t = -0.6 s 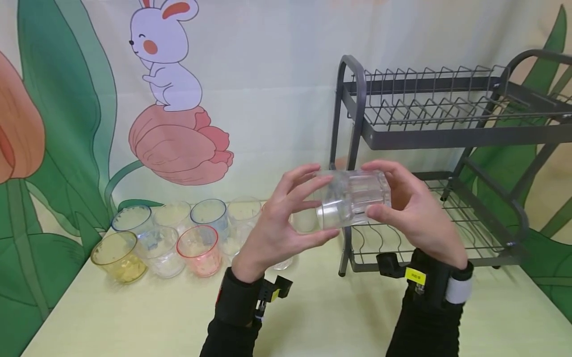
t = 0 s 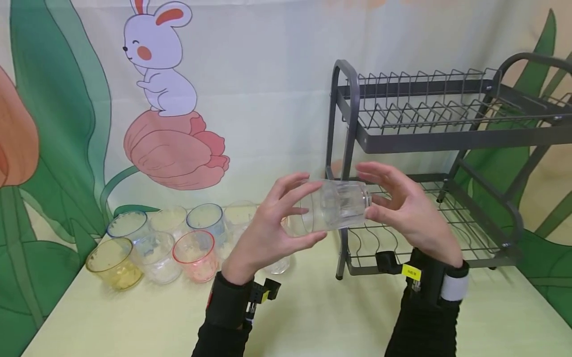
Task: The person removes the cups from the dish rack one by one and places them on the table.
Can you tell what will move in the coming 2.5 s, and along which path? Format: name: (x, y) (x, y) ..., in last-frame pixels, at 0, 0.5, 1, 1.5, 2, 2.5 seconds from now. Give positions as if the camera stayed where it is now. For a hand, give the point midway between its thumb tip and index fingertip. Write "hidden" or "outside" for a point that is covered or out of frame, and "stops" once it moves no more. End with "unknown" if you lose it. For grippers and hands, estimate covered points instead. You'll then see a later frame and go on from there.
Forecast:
clear glass cup: (333, 206) (318, 206) (315, 220) (312, 231) (313, 240) hidden
left hand: (312, 208) (306, 203) (313, 211) (314, 221) (314, 229) unknown
right hand: (346, 186) (358, 182) (361, 181) (368, 180) (371, 180) unknown

